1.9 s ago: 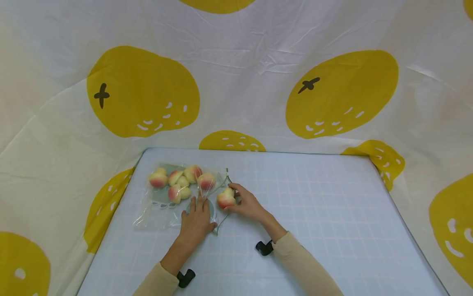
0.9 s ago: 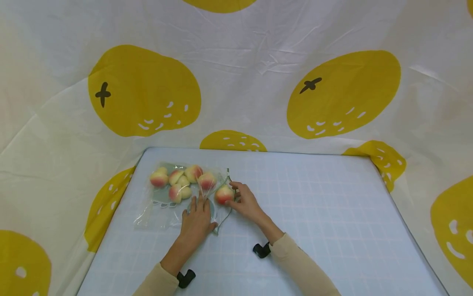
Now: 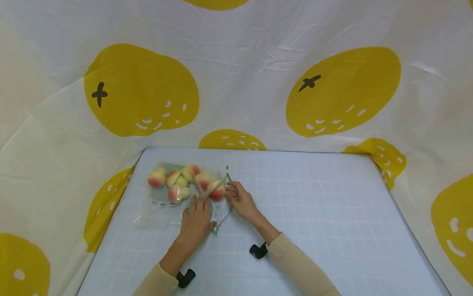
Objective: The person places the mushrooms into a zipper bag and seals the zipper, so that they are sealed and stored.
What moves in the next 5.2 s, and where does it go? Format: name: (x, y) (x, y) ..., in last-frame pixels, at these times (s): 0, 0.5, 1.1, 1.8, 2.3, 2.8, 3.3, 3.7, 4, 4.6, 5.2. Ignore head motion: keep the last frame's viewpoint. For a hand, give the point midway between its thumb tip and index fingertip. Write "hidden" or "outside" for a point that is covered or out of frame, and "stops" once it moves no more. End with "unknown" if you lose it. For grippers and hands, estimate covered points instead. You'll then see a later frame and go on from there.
yellow and pink toy mushroom: (217, 190) (209, 189) (201, 188) stops
left hand: (210, 213) (210, 213) (210, 214) (212, 213) (217, 210) (214, 204) (207, 187) (207, 173) (213, 164) (224, 159) (228, 166)
right hand: (226, 192) (216, 191) (210, 194) (218, 192) (229, 192) (238, 192) (243, 192) (246, 190) (247, 187) (243, 177) (235, 171)

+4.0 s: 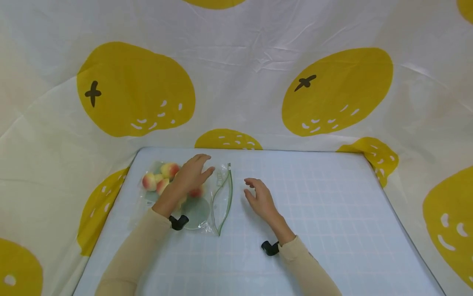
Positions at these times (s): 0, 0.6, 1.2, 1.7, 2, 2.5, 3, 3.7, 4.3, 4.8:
left hand: (210, 164) (220, 159) (225, 166) (224, 166) (225, 165) (224, 165) (224, 162) (223, 160) stops
right hand: (244, 186) (239, 177) (232, 171) (229, 170) (228, 168) (227, 169) (227, 174) (226, 186) (228, 200) (230, 209)

